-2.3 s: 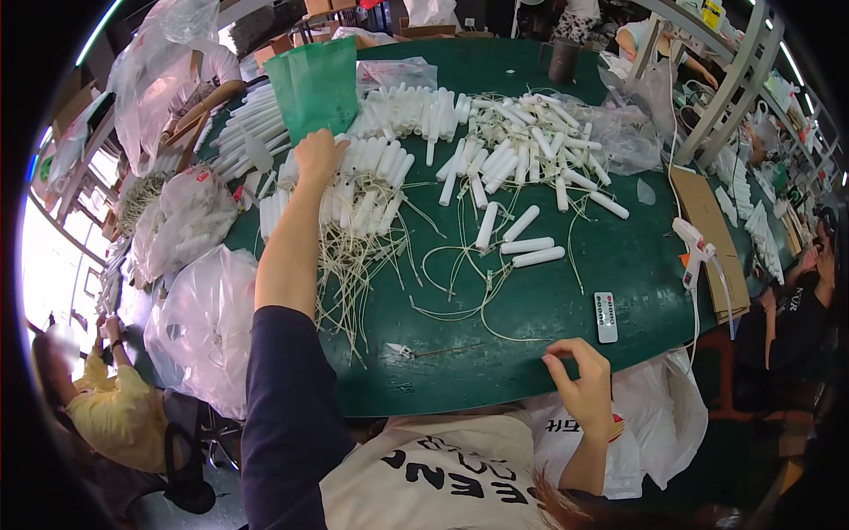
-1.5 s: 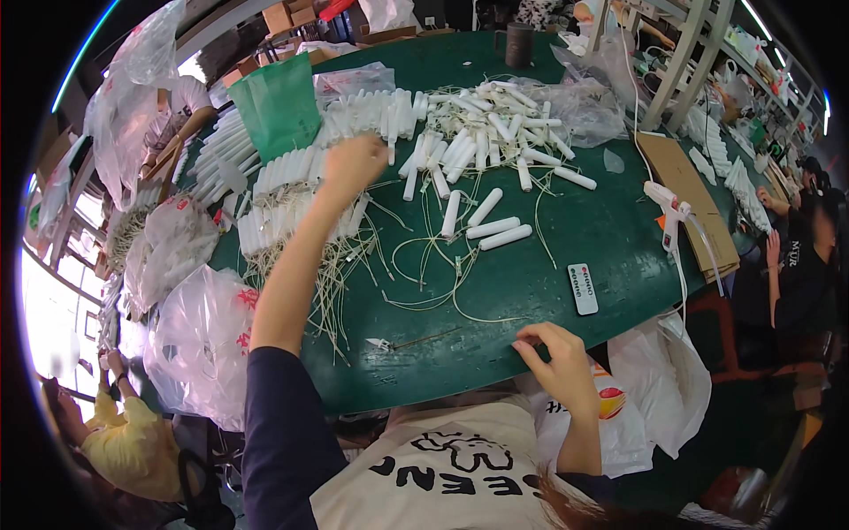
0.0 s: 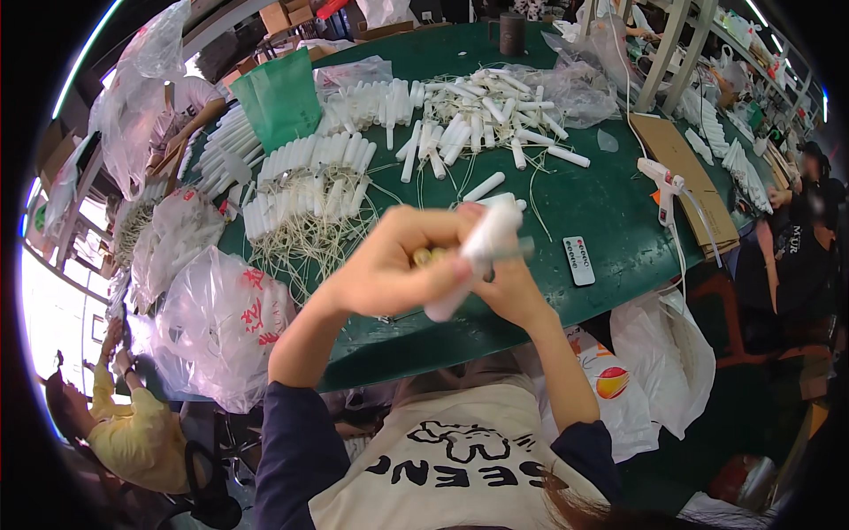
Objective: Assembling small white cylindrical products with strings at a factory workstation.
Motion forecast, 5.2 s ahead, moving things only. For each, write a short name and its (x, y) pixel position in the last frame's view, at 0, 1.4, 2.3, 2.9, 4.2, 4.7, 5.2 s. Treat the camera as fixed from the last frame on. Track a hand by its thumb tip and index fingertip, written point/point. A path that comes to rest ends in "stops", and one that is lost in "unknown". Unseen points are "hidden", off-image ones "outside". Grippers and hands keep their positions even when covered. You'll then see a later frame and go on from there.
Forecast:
white tube with wires: (474, 258) hidden hidden hidden hidden (400, 253) (400, 253)
pair of yellow batteries: (428, 256) (458, 258) (441, 238) (430, 225) (455, 238) (478, 239) (473, 250)
left hand: (459, 264)/(472, 257) (484, 262)/(488, 241) (478, 259)/(481, 249) (462, 228)/(464, 229) (475, 249)/(468, 230) (505, 248)/(500, 240) (497, 259)/(497, 252)
right hand: (456, 277)/(465, 220) (482, 269)/(483, 222) (492, 258)/(494, 249) (500, 253)/(502, 249) (519, 244)/(519, 244) (519, 248)/(516, 238) (510, 259)/(510, 254)

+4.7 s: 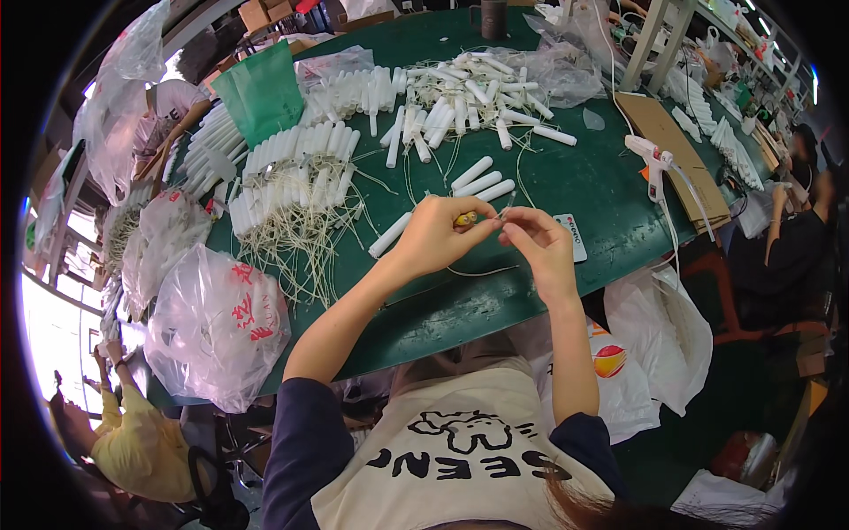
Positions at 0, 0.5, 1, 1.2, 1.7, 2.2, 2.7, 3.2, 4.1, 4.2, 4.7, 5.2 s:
white tube with wires: (390, 235) (390, 235) (390, 235) (393, 225) (398, 208) (414, 184) (505, 337) (668, 421) (502, 330) (502, 322) (486, 319) (499, 300)
thin brass rod with white tip: (404, 298) (404, 298) (404, 298) (404, 298) (404, 298) (404, 298) (404, 298) (404, 298) (404, 298) (404, 298) (404, 298) (431, 294)
pair of yellow batteries: (466, 220) (462, 232) (457, 217) (420, 210) (383, 207) (373, 205) hidden hidden hidden (472, 257) hidden hidden
left hand: (494, 228)/(489, 220) (487, 240)/(487, 233) (478, 224)/(481, 202) (450, 242)/(458, 201) (399, 223)/(383, 219) (416, 204)/(413, 188) (479, 350)/(513, 330) (466, 306)/(481, 254) (507, 305)/(508, 249) (491, 277)/(487, 231) (473, 297)/(484, 264) (410, 304)/(406, 290)
right hand: (509, 227)/(505, 217) (500, 238)/(500, 233) (502, 240)/(502, 237) (497, 277)/(498, 273) (559, 236)/(560, 235) (551, 246)/(558, 230) (524, 364)/(509, 334) (651, 438)/(612, 437) (501, 343)/(493, 320) (505, 340)/(496, 318) (491, 331)/(488, 311) (503, 317)/(497, 300)

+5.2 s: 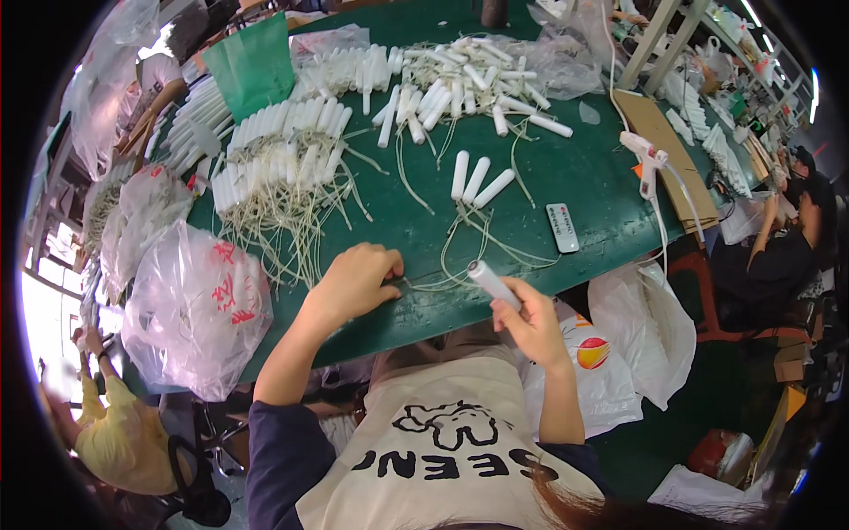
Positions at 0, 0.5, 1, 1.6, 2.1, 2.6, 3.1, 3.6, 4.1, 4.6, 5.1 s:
white tube with wires: (495, 286) (494, 288) (502, 288) (512, 286) (512, 286) (513, 291) (498, 306) (480, 323) (480, 326) (497, 334) (493, 329)
small remote control: (562, 228) (562, 228) (562, 228) (562, 228) (562, 228) (562, 228) (562, 228) (560, 220) (578, 220) (584, 291) (583, 216)
thin brass rod with white tip: (424, 278) (458, 273) (492, 268) (486, 263) (488, 267) (494, 272) (482, 301) (464, 316) (468, 317) (489, 324) (487, 322)
left hand: (397, 288)/(394, 273) (380, 243)/(376, 239) (473, 265)/(465, 283) (478, 260)/(477, 273) (483, 263)/(486, 276) (487, 273)/(481, 285) (482, 303)/(497, 309) (464, 317)/(474, 325) (468, 314)/(477, 322) (491, 321)/(501, 329) (489, 319)/(497, 327)
right hand: (495, 303)/(488, 287) (491, 306)/(486, 289) (499, 305)/(492, 286) (508, 304)/(499, 286) (508, 303)/(502, 285) (508, 306)/(503, 287) (498, 321)/(490, 298) (552, 218)/(574, 215) (564, 225)/(582, 214) (590, 265)/(583, 288) (585, 201)/(584, 213)

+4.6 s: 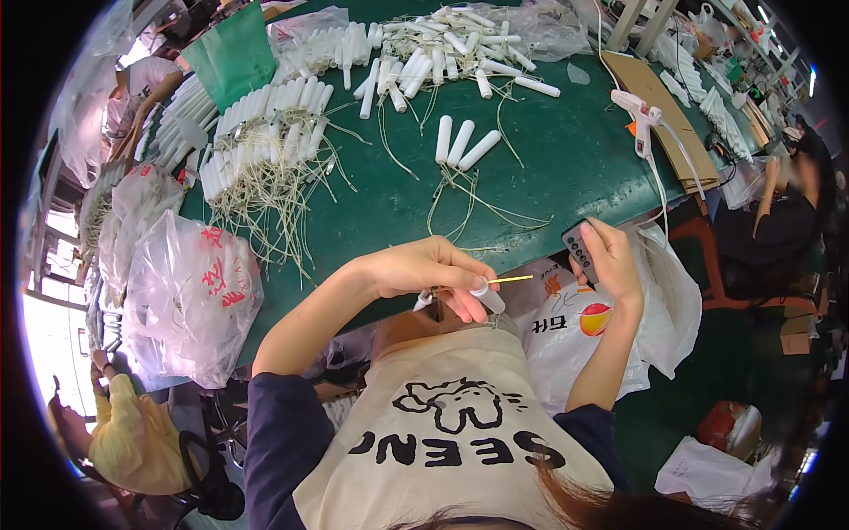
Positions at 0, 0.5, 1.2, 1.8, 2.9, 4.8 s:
white tube with wires: (488, 297) (484, 292) (469, 251) (509, 246) (479, 249) hidden
small remote control: (580, 249) (576, 174) (566, 176) stops
thin brass rod with white tip: (476, 285) (475, 284) (449, 236) hidden (379, 213) (379, 213)
left hand: (481, 283)/(492, 292) (478, 281)/(489, 290) (451, 238)/(468, 245) (396, 200)/(389, 190) (449, 240)/(458, 234) (269, 96)/(255, 97)
right hand: (585, 222)/(579, 247) (577, 158)/(577, 172) (493, 250)/(493, 218) (504, 256)/(505, 235) (474, 264)/(482, 240) (494, 262)/(499, 255)

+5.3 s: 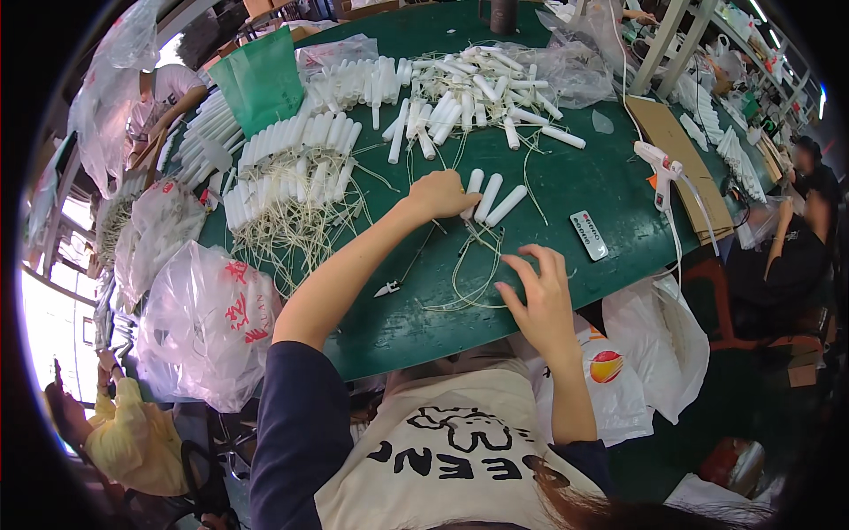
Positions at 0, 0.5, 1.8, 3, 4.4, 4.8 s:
white tube with wires: (472, 192) (454, 122) (525, 324) (528, 308) (510, 314) (511, 320)
thin brass rod with white tip: (411, 262) (411, 262) hidden hidden (484, 297) (491, 298)
left hand: (477, 200)/(454, 203) (452, 130)/(455, 150) (504, 288)/(519, 253) (430, 245)/(414, 231) (486, 292)/(487, 295) (491, 294)/(485, 292)
right hand: (504, 286)/(511, 261) (540, 280)/(543, 274) (497, 322)/(504, 295) (511, 307)/(516, 282) (497, 313)/(504, 292) (496, 318)/(502, 296)

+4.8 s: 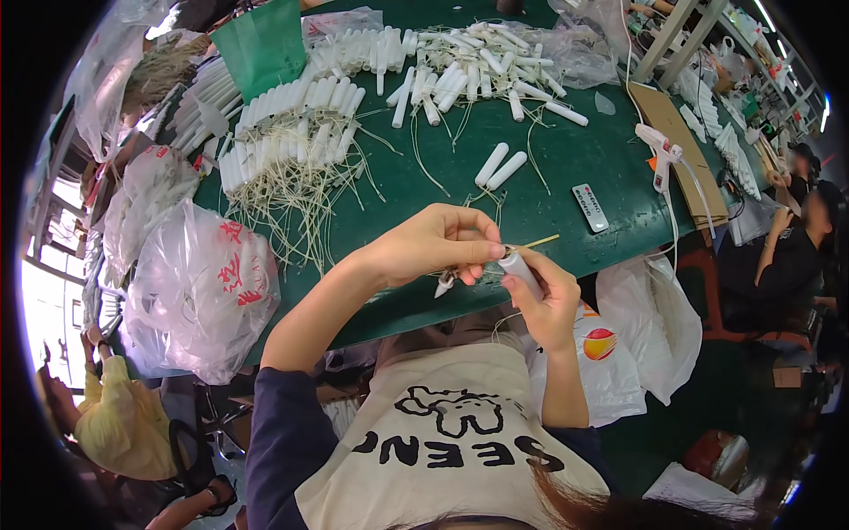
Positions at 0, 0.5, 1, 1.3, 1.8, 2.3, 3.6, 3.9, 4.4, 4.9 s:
white tube with wires: (521, 276) (524, 275) (527, 278) (526, 285) (517, 288) (513, 295) (511, 308) (514, 314) (515, 311) (508, 276)
small remote control: (590, 208) (590, 208) (590, 208) (590, 208) (590, 208) (580, 203) (593, 256) (592, 270) (578, 199) (582, 207)
thin brass rod with white tip: (499, 256) (502, 259) (504, 260) (500, 274) (497, 284) (493, 291) (499, 307) (502, 311) (501, 308) (489, 272)
left hand: (499, 251)/(491, 251) (510, 257)/(499, 253) (511, 253)/(494, 263) (516, 271)/(510, 275) (509, 279)/(519, 289) (507, 287)/(516, 296) (510, 309)/(518, 314) (513, 315)/(518, 321) (512, 310)/(518, 317) (503, 265)/(511, 278)
right hand: (501, 279)/(507, 257) (504, 279)/(510, 257) (506, 282)/(516, 258) (504, 293)/(539, 268) (576, 221)/(578, 219) (569, 204)/(593, 192) (591, 243)/(586, 238) (595, 247)/(583, 264) (579, 191)/(585, 201) (570, 206)/(570, 195)

